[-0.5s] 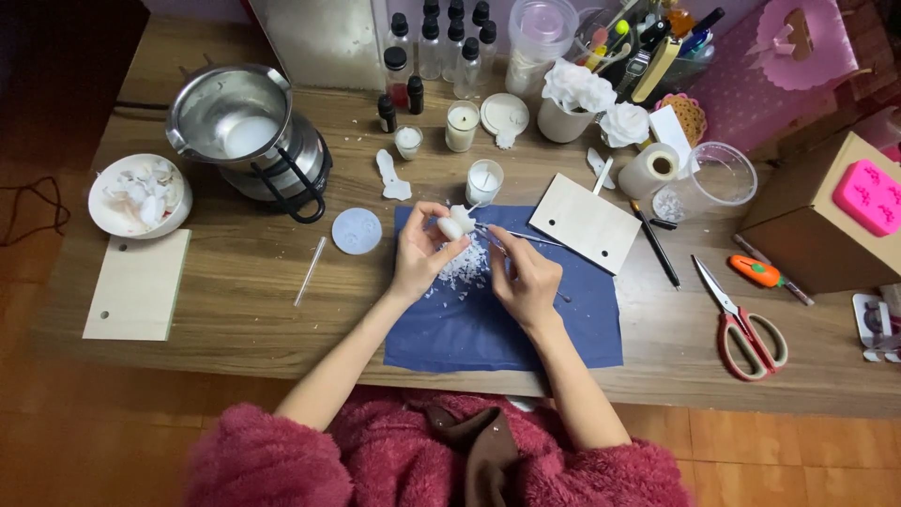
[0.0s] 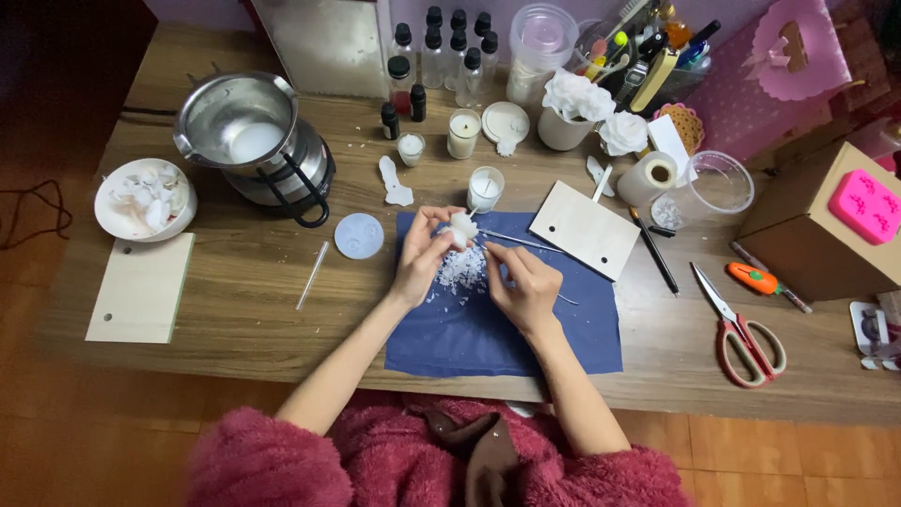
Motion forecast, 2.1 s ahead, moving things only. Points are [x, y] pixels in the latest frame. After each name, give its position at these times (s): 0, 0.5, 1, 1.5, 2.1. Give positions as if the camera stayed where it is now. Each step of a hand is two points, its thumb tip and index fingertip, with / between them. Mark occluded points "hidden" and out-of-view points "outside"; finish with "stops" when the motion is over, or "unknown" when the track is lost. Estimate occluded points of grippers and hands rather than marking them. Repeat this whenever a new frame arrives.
left hand: [452, 232]/[447, 219] [467, 245]/[456, 213] [473, 253]/[469, 205] [465, 245]/[461, 202] [477, 257]/[462, 207]

